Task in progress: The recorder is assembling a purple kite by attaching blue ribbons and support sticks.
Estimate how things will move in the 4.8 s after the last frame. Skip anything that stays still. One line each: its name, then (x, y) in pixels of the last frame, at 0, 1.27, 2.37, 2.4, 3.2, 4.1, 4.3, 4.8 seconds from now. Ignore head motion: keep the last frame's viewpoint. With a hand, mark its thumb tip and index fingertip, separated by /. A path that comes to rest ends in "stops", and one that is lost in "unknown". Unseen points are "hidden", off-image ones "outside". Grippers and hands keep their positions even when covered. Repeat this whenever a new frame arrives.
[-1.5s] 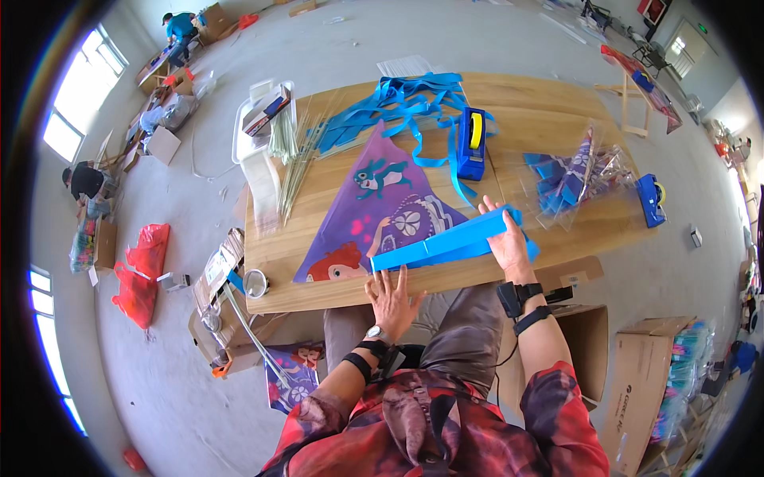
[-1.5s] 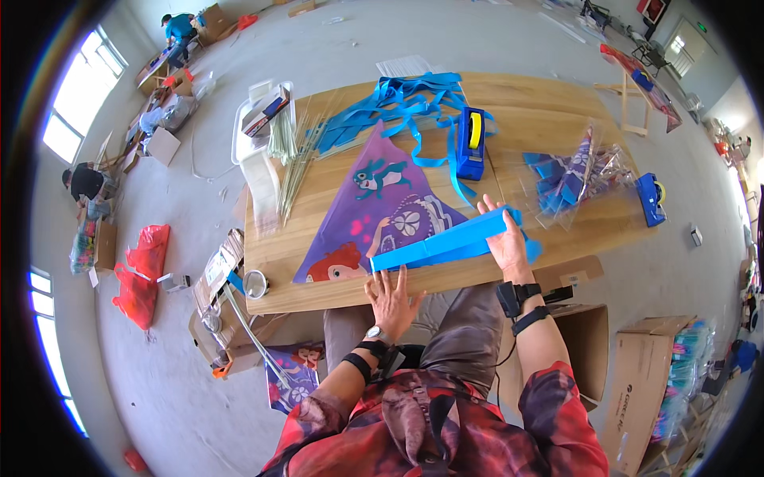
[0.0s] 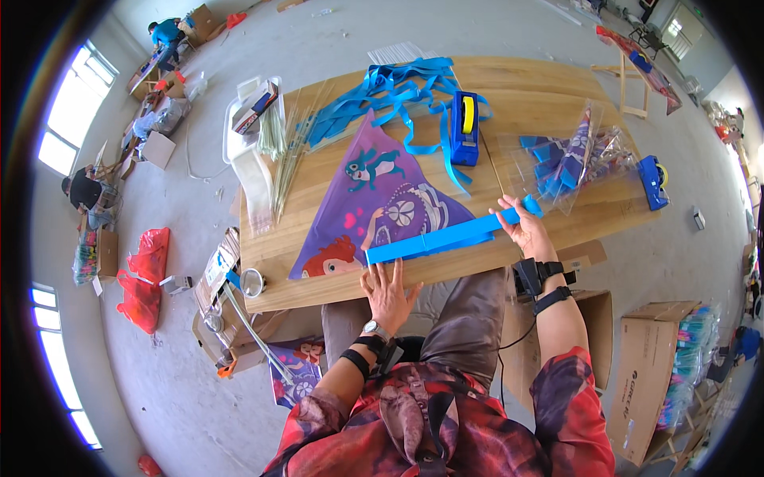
blue ribbon kite tail: (451, 236) (446, 245) (454, 239) (454, 238) (441, 230) (444, 227) (432, 238) (433, 239)
left hand: (419, 285)/(398, 256) (410, 287)/(386, 259) (429, 266)/(432, 245) (442, 265)/(448, 240) (429, 232)/(424, 225) (437, 211)/(432, 203) (400, 235)/(391, 214) (423, 254)/(423, 234)
right hand: (518, 195)/(504, 197) (439, 245)/(456, 213) (438, 248)/(447, 216) (440, 248)/(448, 216) (429, 251)/(443, 217) (430, 256)/(446, 220) (429, 255)/(452, 213) (430, 255)/(453, 214)

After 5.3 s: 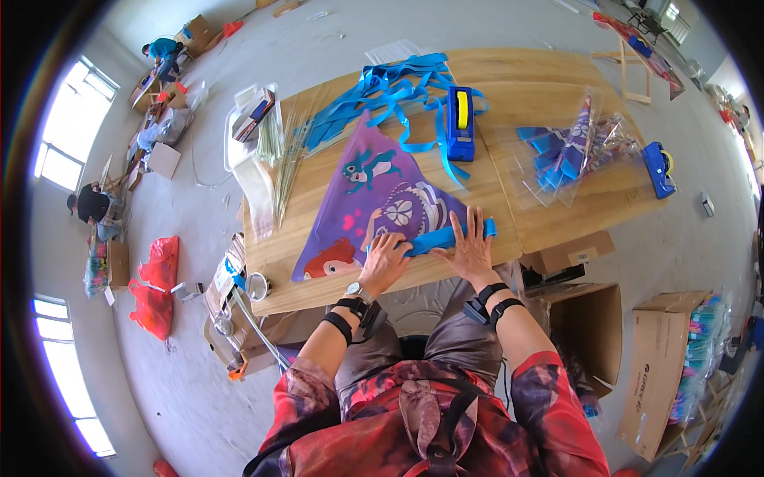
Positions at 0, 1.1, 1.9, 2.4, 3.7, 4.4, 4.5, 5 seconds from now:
blue ribbon kite tail: (433, 240) (434, 240) (442, 238) (443, 242) (475, 211) stops
left hand: (408, 260)/(409, 247) (390, 275)/(391, 251) (380, 270)/(383, 251) (380, 277)/(384, 258) (371, 254)/(372, 249) (374, 250)/(373, 246) (370, 253)/(366, 250) (320, 279)/(314, 270)
right hand: (434, 252)/(452, 210) (457, 252)/(451, 230) (414, 267)/(412, 242) (430, 257)/(421, 247) (397, 284)/(395, 249) (385, 271)/(386, 236) (387, 274)/(386, 239) (387, 275)/(379, 244)

